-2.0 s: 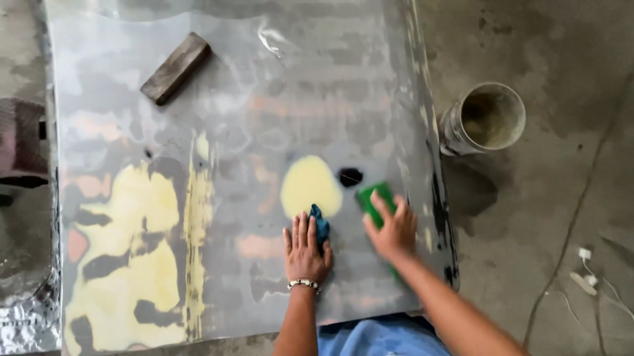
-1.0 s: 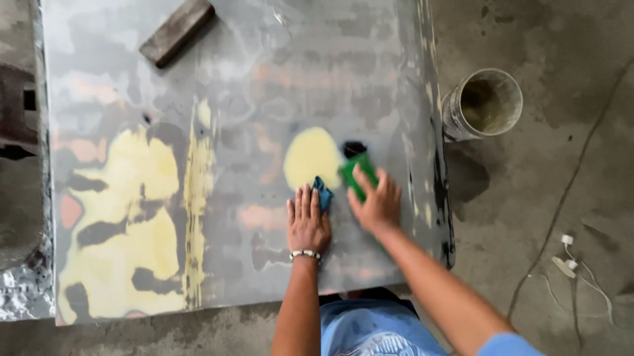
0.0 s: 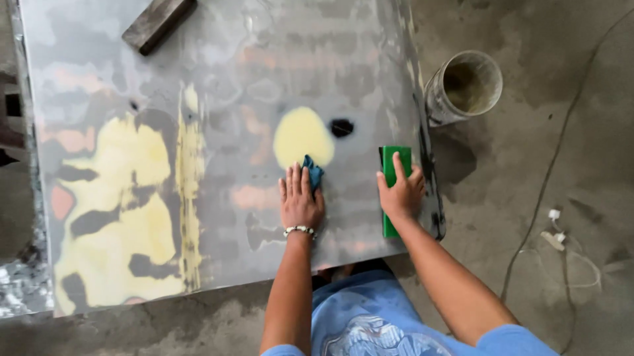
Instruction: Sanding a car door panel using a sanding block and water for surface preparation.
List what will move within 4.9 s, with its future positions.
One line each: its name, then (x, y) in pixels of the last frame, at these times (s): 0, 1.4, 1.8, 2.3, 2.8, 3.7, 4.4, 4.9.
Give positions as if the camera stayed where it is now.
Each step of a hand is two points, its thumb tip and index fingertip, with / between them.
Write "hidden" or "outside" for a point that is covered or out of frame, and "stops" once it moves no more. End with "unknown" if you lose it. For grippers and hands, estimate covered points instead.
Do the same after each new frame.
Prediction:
green sanding block: (397, 191) (407, 192) (393, 242) (439, 185) (437, 158) (435, 103) (443, 72) (442, 63)
blue cloth: (312, 174) (311, 179) (312, 182) (400, 172) (408, 164) (413, 165) (429, 124) (422, 126)
left hand: (316, 190)/(304, 167) (315, 193)/(302, 171) (319, 196)/(301, 175) (407, 183)/(393, 160) (415, 180)/(401, 155) (418, 180)/(405, 156) (437, 130)/(419, 112) (428, 135)/(412, 118)
right hand: (375, 182)/(392, 160) (388, 181)/(403, 156) (380, 255)/(378, 227) (420, 190)/(422, 162) (415, 160)/(419, 132) (412, 96)/(419, 68) (419, 72)/(424, 44) (418, 64)/(422, 34)

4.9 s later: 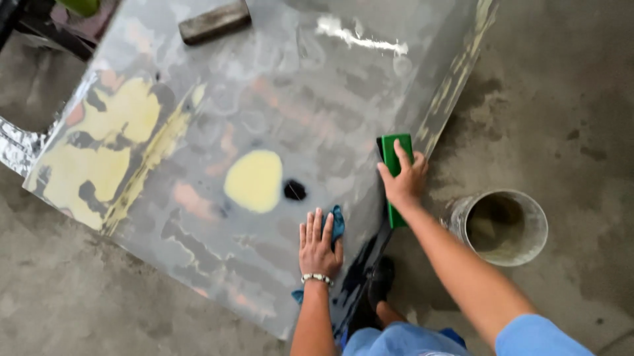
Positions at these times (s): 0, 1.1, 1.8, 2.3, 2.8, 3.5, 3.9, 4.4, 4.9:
green sanding block: (398, 180) (399, 170) (356, 253) (356, 253) (356, 253) (356, 253) (355, 251) (355, 239) (352, 254)
blue cloth: (336, 226) (328, 231) (327, 220) (327, 219) (328, 220) (327, 220) (325, 217) (324, 214) (326, 212)
left hand: (339, 238)/(330, 213) (335, 238)/(322, 214) (348, 229)/(319, 203) (347, 227)/(319, 202) (348, 227)/(318, 203) (348, 229)/(318, 204) (336, 222)/(317, 204) (330, 221)/(318, 203) (330, 219)/(321, 202)
right hand: (378, 167)/(395, 141) (379, 162)/(395, 135) (367, 220)/(387, 196) (369, 238)/(371, 213) (372, 250)/(372, 223) (379, 203)/(382, 175) (350, 256)/(355, 225) (347, 252)/(357, 215) (341, 264)/(351, 231)

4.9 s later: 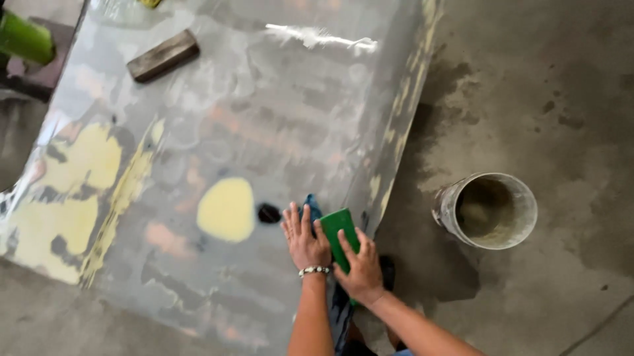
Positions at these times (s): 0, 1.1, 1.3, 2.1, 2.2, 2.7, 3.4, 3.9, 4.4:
green sanding block: (346, 252) (313, 272) (313, 272) (313, 272) (313, 272) (313, 272) (311, 268) (348, 235) (341, 241)
blue cloth: (312, 214) (288, 258) (286, 257) (283, 255) (283, 254) (281, 253) (286, 250) (300, 219) (302, 223)
left hand: (317, 221)/(305, 205) (310, 263)/(291, 246) (307, 263)/(288, 247) (304, 262)/(285, 245) (304, 262)/(285, 244) (302, 261)/(284, 244) (292, 261)/(290, 246) (305, 231)/(309, 214) (315, 227)/(305, 207)
right hand: (335, 264)/(339, 229) (345, 223)/(360, 204) (338, 217)/(356, 197) (337, 212)/(355, 194) (336, 213)/(354, 195) (335, 214)/(353, 198) (296, 269)/(307, 248) (331, 227)/(353, 207) (328, 223)/(346, 200)

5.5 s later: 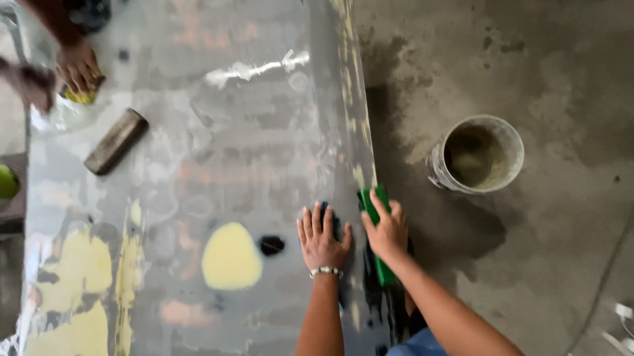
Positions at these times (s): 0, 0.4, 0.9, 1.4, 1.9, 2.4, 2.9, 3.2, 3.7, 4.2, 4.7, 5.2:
green sanding block: (380, 235) (380, 226) (379, 233) (381, 228) (374, 231) (364, 212) (363, 228) (363, 230) (369, 223) (367, 237) stops
left hand: (346, 224)/(329, 207) (344, 224)/(328, 206) (344, 227)/(326, 210) (342, 224)/(324, 207) (338, 226)/(325, 209) stops
right hand: (363, 218)/(373, 194) (363, 209)/(371, 185) (364, 210)/(373, 187) (364, 214)/(369, 188) (358, 228)/(365, 203) (354, 212)/(366, 188) (352, 231)/(361, 204) (352, 231)/(361, 205) (354, 209)/(366, 187) (354, 230)/(364, 204) (358, 216)/(371, 193) (353, 225)/(364, 199)

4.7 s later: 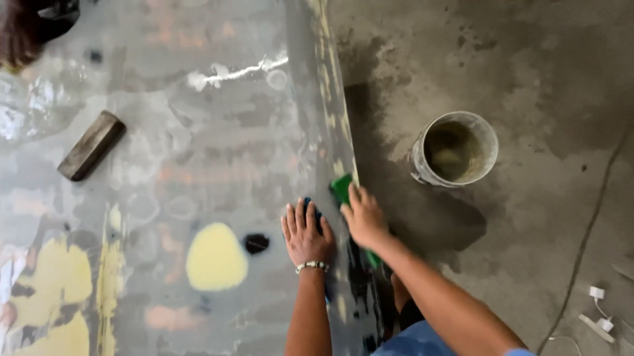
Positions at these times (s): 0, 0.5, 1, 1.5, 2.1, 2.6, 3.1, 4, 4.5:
green sanding block: (357, 219) (354, 219) (355, 219) (354, 218) (352, 223) (354, 218) (329, 215) stops
right hand: (344, 204)/(356, 181) (339, 213)/(349, 188) (343, 202)/(354, 179) (338, 209)/(347, 185) (335, 211)/(345, 186) (342, 198)/(354, 175) (320, 203)/(332, 180) (353, 197)/(341, 171) (361, 200)/(346, 173)

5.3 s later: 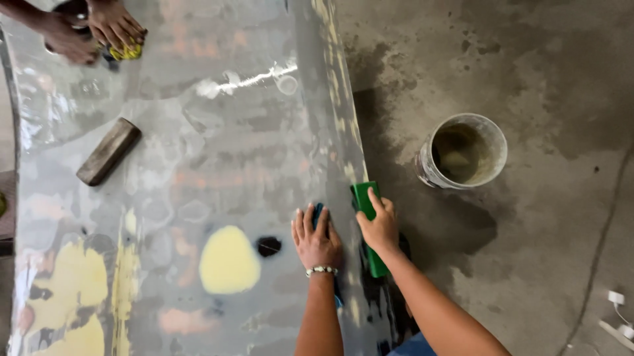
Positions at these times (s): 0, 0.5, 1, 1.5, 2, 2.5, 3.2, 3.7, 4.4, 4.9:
green sanding block: (372, 228) (364, 219) (366, 213) (365, 249) (372, 236) (377, 214) (372, 215) (370, 236) (371, 230) (374, 206)
right hand: (355, 212)/(369, 186) (347, 212)/(358, 188) (350, 201)/(362, 181) (347, 224)/(360, 199) (356, 212)/(361, 189) (358, 201)/(365, 179) (354, 199)/(360, 177) (353, 212)/(356, 189) (354, 212)/(357, 188) (355, 192)/(361, 169)

